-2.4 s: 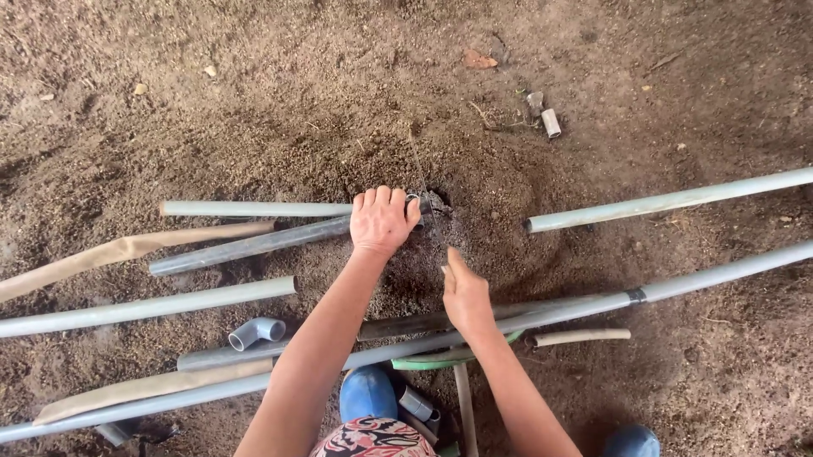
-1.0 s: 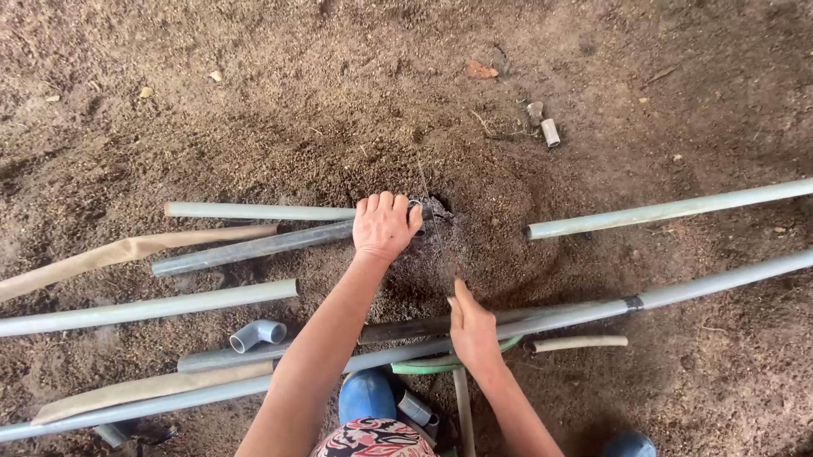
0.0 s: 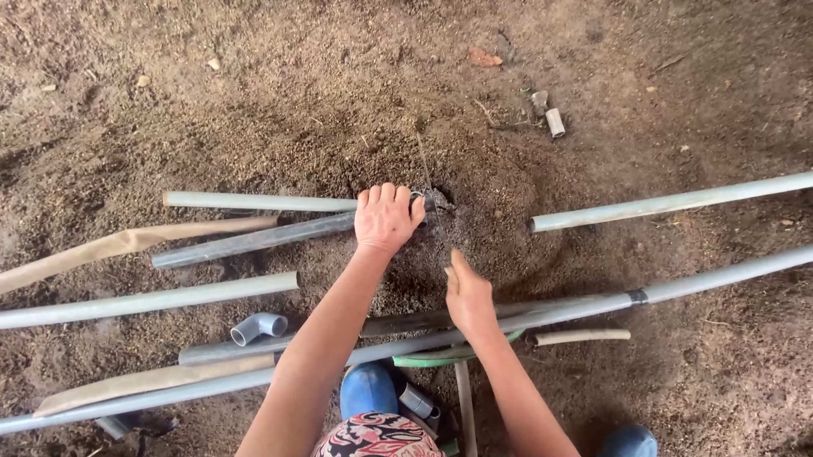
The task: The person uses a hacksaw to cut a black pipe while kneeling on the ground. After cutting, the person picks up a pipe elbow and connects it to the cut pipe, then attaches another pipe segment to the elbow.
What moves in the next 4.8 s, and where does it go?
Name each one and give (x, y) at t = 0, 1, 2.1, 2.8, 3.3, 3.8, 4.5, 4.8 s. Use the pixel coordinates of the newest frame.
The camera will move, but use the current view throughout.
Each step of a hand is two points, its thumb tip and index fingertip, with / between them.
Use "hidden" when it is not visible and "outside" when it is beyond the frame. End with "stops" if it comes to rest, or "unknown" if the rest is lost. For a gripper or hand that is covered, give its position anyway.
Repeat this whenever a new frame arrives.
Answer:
black pipe: (292, 232) (296, 229) (289, 239) (263, 251) (247, 244) (339, 221) (267, 216) (220, 214)
rusty hacksaw: (443, 251) (456, 257) (460, 258) (472, 290) stops
light gray pipe with elbow end: (290, 203) (290, 203) (290, 203) (290, 203) (290, 203) (290, 203) (319, 208) (325, 203)
left hand: (423, 200)/(400, 203) (418, 197)/(400, 199) (390, 224)/(380, 201) (330, 251)/(331, 220) (349, 248)/(347, 199) (412, 241)/(417, 193) (337, 215)/(331, 171) (294, 207)/(280, 165)
right hand: (450, 272)/(453, 249) (462, 291)/(466, 269) (480, 333)/(484, 301) (572, 330)/(574, 309) (710, 211)/(725, 183) (565, 258)/(568, 252) (426, 225)/(425, 205) (395, 223)/(401, 198)

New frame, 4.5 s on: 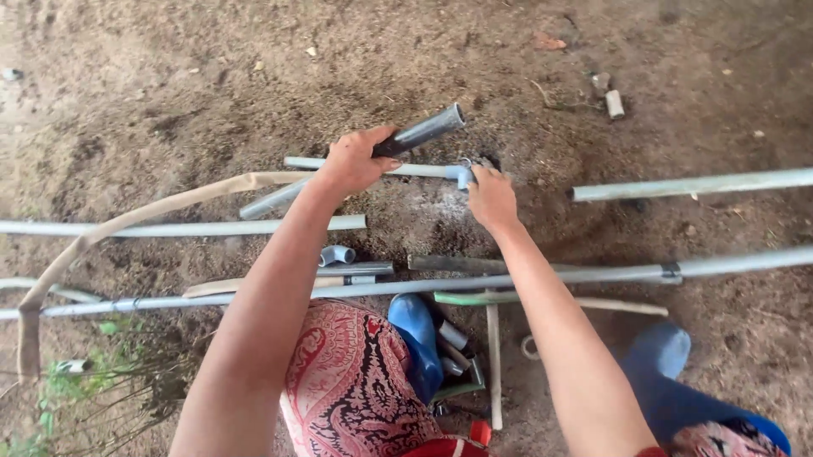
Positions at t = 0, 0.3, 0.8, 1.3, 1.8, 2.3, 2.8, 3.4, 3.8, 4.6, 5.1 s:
black pipe: (349, 161) (318, 158) (303, 178) (371, 139) (468, 134) (469, 163) (465, 171) (463, 172) (434, 173) (417, 172) (421, 175)
light gray pipe with elbow end: (387, 169) (394, 165) (470, 133) (632, 109) outside outside outside outside outside (773, 153) (758, 152)
left hand: (400, 164)/(398, 130) (369, 157)/(362, 125) (331, 180)/(352, 137) (392, 142)/(398, 75) (489, 153)/(472, 122) (523, 169)/(524, 137) (527, 180)/(529, 146) (527, 181)/(532, 152) (506, 180)/(516, 149) (493, 179)/(502, 153) (500, 186)/(508, 157)
right hand: (472, 184)/(474, 168) (449, 186)/(456, 165) (566, 149)/(556, 135) (791, 147)/(791, 105) outside outside outside (692, 102)/(694, 118) (672, 120)/(656, 148) (665, 128)/(639, 157) (648, 134)/(628, 161)

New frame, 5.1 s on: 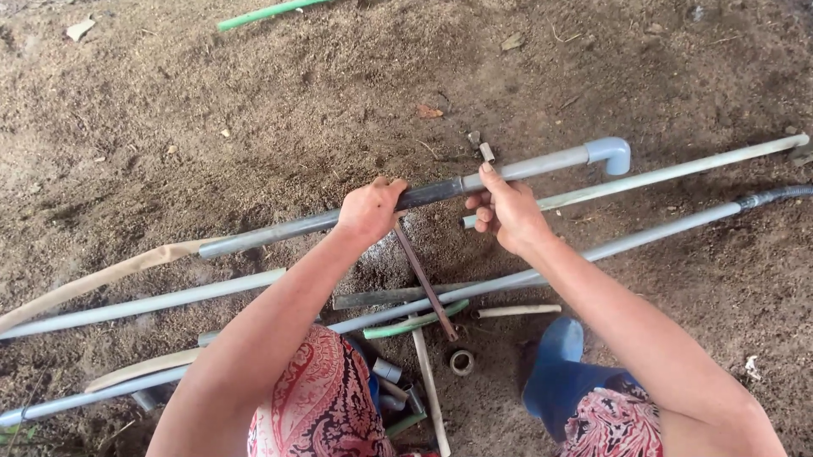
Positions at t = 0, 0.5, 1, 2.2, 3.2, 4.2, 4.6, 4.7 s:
black pipe: (333, 220) (311, 222) (300, 223) (267, 236) (261, 249) stops
light gray pipe with elbow end: (540, 165) (567, 157) (533, 222) (492, 251) stops
gray pipe elbow: hidden hidden hidden hidden (400, 384) (396, 383) (336, 332) (331, 316)
short gray pipe coupling: (387, 371) (387, 371) (387, 371) (387, 371) (387, 371) (389, 346) (323, 291) (315, 278)
short beige tube piece: (391, 388) (391, 388) (391, 388) (391, 388) hidden hidden (325, 311) (322, 296)
left hand: (399, 219)/(401, 196) (357, 215)/(370, 199) (345, 219)/(351, 198) (313, 232)/(319, 212) (315, 249)/(302, 229) (306, 249)/(307, 224) (312, 248)/(298, 231) (315, 246)/(297, 233)
right hand: (482, 163)/(479, 184) (583, 136)/(567, 157) (529, 210)/(520, 225) (393, 314)/(396, 320) (414, 402)/(395, 380) (412, 377)/(398, 370) (346, 318)/(326, 309) (344, 309)/(330, 307)

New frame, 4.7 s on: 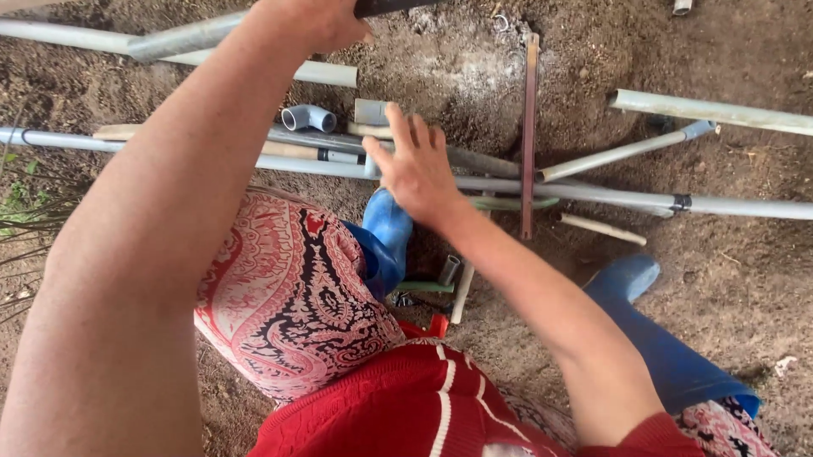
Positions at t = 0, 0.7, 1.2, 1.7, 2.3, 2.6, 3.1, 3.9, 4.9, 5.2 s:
black pipe: (292, 20) (304, 23) (300, 26) (296, 22) (297, 26) (300, 24) (298, 20) (475, 52) (580, 116) (564, 106)
gray pipe elbow: (373, 164) (381, 136) (381, 136) (381, 136) (381, 136) (381, 136) (369, 130) outside outside outside
short gray pipe coupling: (372, 112) (341, 106) stops
short green pipe piece: (424, 287) (424, 287) (413, 295) (461, 124) (405, 110) stops
left hand: (378, 47)/(354, 11) (369, 45)/(364, 7) (375, 53)/(376, 3) (354, 40)/(375, 9) (358, 48)/(371, 13) (367, 52)/(379, 13) (364, 40)/(381, 6) (545, 104)/(561, 58) (638, 184)/(643, 142) (642, 162)/(658, 117)
right hand: (394, 161)/(375, 150) (429, 292)/(432, 284) (442, 301)/(428, 288) (478, 152)/(478, 138) (476, 132)/(475, 118) (421, 139)/(426, 157) (378, 143)/(371, 125) outside outside outside

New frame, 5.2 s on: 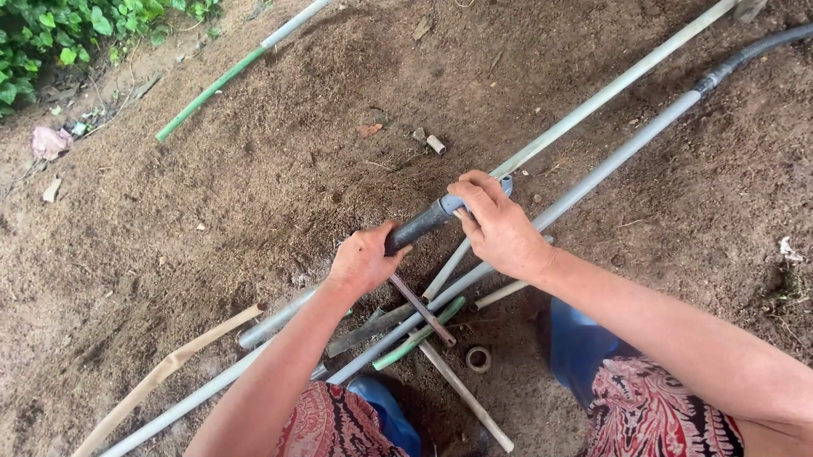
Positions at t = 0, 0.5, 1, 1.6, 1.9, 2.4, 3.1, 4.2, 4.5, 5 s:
black pipe: (349, 269) (331, 277) (235, 306) (229, 436) (232, 432) (323, 235) (391, 242) (348, 259) (338, 268) (311, 255)
gray pipe elbow: (303, 366) (303, 366) (303, 366) (303, 366) (303, 366) (415, 211) (479, 199) (509, 173) (511, 176) (507, 181)
gray pipe elbow: (476, 194) (455, 209) (479, 251) (378, 303) (368, 297) stops
left hand: (406, 258)/(400, 236) (383, 260)/(383, 243) (284, 275)/(275, 257) (267, 383)/(263, 371) (263, 382)/(261, 374) (357, 235)/(351, 216) (449, 228)/(440, 203) (413, 242)/(414, 222) (408, 245)/(409, 226) (390, 233)/(391, 225)
right hand: (461, 213)/(451, 192) (446, 216)/(438, 197) (464, 259)/(465, 249) (381, 293)/(383, 273) (414, 286)/(418, 278) (375, 244)/(377, 193) (456, 224)/(462, 190) (483, 206)/(477, 174) (478, 210)/(475, 178) (465, 177)/(472, 177)

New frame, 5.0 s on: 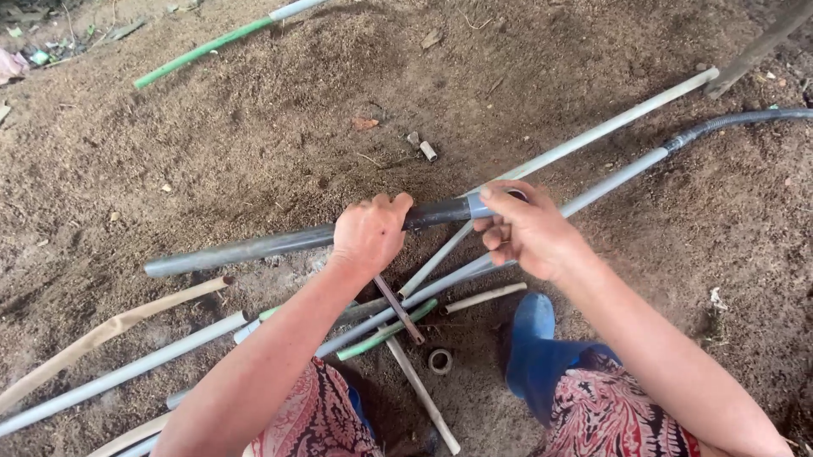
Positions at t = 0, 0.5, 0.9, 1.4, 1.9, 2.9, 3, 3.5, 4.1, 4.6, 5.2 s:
black pipe: (311, 239) (318, 266) (299, 234) (306, 274) (329, 220) (239, 175) (235, 174) (205, 173) (184, 171) (333, 146) (332, 245)
gray pipe elbow: (498, 202) (496, 214) (483, 220) (479, 232) (495, 195) (450, 225) (452, 225) (435, 227) (428, 223) (299, 239) (151, 257)
left hand: (393, 231)/(395, 223) (400, 248)/(401, 245) (386, 218)/(387, 227) (402, 269)/(394, 258) (400, 233)/(390, 196) (227, 139)/(255, 160) (226, 139)/(254, 162) (209, 137)/(228, 165) (208, 141)/(215, 160) (341, 174)/(327, 166) (368, 266)/(367, 243)
right hand: (485, 189)/(484, 191) (475, 215)/(480, 202) (467, 220)/(467, 213) (468, 247)/(463, 225) (476, 201)/(477, 180) (414, 238)/(421, 201) (413, 239)/(421, 202) (400, 233)/(406, 211) (389, 227)/(397, 207) (430, 259)/(431, 237) (447, 251)/(454, 237)

